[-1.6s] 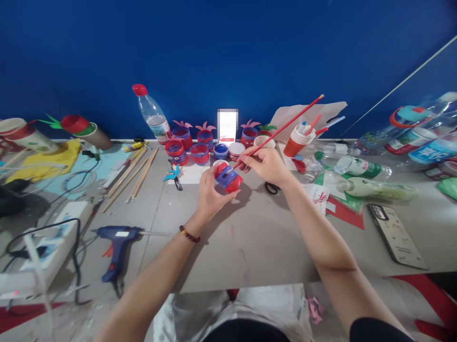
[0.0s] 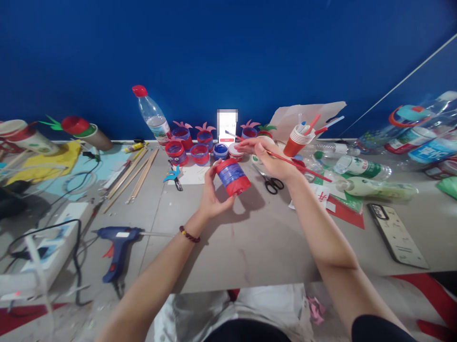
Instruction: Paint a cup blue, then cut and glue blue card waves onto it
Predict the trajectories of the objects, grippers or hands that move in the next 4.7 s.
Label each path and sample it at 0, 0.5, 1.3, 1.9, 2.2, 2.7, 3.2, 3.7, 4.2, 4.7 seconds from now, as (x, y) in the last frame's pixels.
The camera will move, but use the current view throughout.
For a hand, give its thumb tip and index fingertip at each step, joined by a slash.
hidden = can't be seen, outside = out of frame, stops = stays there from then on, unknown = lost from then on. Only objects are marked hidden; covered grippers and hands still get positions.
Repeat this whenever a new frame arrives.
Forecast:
long red paintbrush: (277, 156) (263, 175) (288, 141) (275, 139) (284, 132) (280, 144) (282, 135) (282, 139) (280, 138) (278, 143)
right hand: (256, 143)/(240, 147) (244, 190)/(235, 163) (262, 138)/(246, 146) (237, 161)/(238, 165) (245, 155)/(247, 161) (241, 164)/(237, 172) (243, 160)/(242, 169) (242, 165)/(239, 174) stops

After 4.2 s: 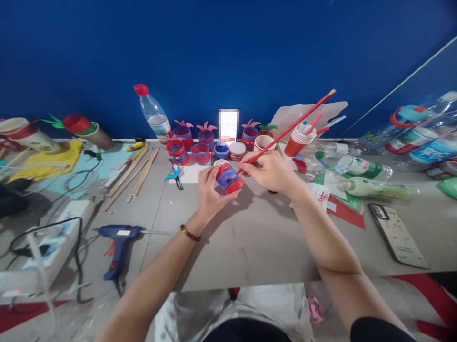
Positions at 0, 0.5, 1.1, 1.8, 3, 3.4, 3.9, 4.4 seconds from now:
long red paintbrush: (281, 137) (280, 142) (278, 142) (282, 165) (292, 158) (294, 132) (293, 132) (292, 140)
right hand: (241, 165)/(239, 174) (243, 164)/(241, 174) (240, 167)/(239, 180) (247, 168)/(243, 151) (253, 151)/(242, 144) (249, 156)/(247, 160) (252, 155)/(250, 162) (245, 160)/(241, 167)

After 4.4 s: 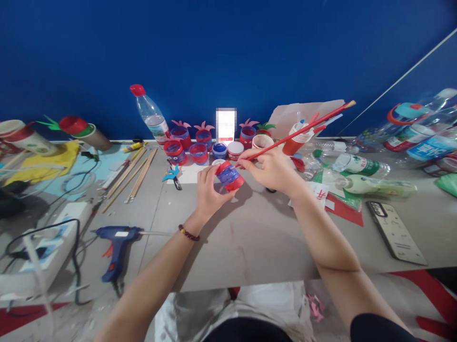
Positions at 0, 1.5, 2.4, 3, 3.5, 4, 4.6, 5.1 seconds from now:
long red paintbrush: (288, 139) (278, 138) (273, 142) (278, 135) (273, 142) (284, 132) (289, 137) (293, 128)
right hand: (242, 159)/(238, 166) (239, 162)/(236, 172) (236, 167)/(234, 177) (245, 157)/(244, 169) (237, 168)/(237, 182) (251, 154)/(249, 167) (239, 164)/(238, 174) (253, 151)/(249, 161)

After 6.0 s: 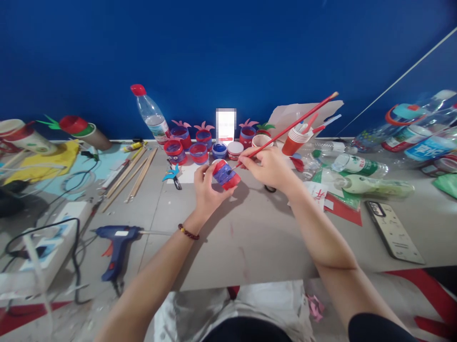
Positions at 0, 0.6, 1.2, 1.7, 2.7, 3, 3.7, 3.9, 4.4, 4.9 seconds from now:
long red paintbrush: (280, 136) (276, 144) (282, 137) (279, 143) (274, 151) (266, 151) (264, 145) (268, 140) (265, 147) (280, 136)
right hand: (241, 158)/(238, 169) (234, 165)/(230, 175) (245, 155)/(242, 166) (234, 165)/(228, 174) (232, 167)/(229, 178) (228, 171)/(227, 182) (229, 171)/(230, 182) (232, 167)/(232, 179) (230, 169)/(228, 178) (243, 159)/(241, 171)

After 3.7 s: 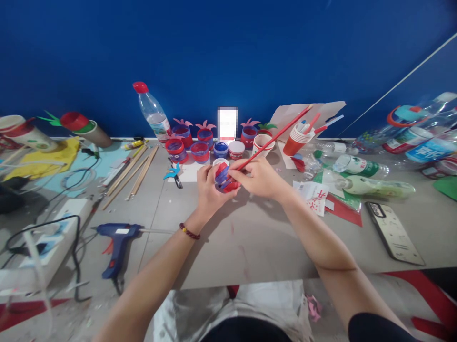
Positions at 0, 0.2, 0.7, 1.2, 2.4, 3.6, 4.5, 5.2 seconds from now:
long red paintbrush: (267, 144) (271, 140) (267, 146) (283, 136) (269, 149) (274, 143) (258, 152) (260, 149)
right hand: (232, 170)/(232, 181) (234, 166)/(235, 178) (233, 168)/(230, 177) (245, 158)/(243, 170) (227, 170)/(222, 178) (236, 166)/(233, 174) (227, 171)/(224, 180) (229, 171)/(228, 180)

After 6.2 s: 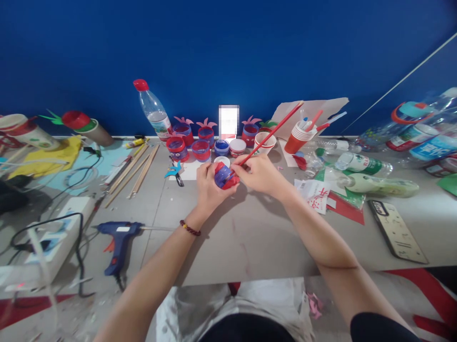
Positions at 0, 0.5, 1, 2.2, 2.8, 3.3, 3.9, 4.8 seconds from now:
long red paintbrush: (265, 142) (280, 132) (279, 132) (290, 126) (293, 126) (276, 134) (301, 123) (282, 132)
right hand: (234, 166)/(233, 177) (242, 159)/(240, 166) (245, 157)/(244, 168) (248, 149)/(246, 156) (252, 146)/(253, 154) (240, 154)/(239, 160) (252, 144)/(252, 152) (244, 152)/(242, 157)

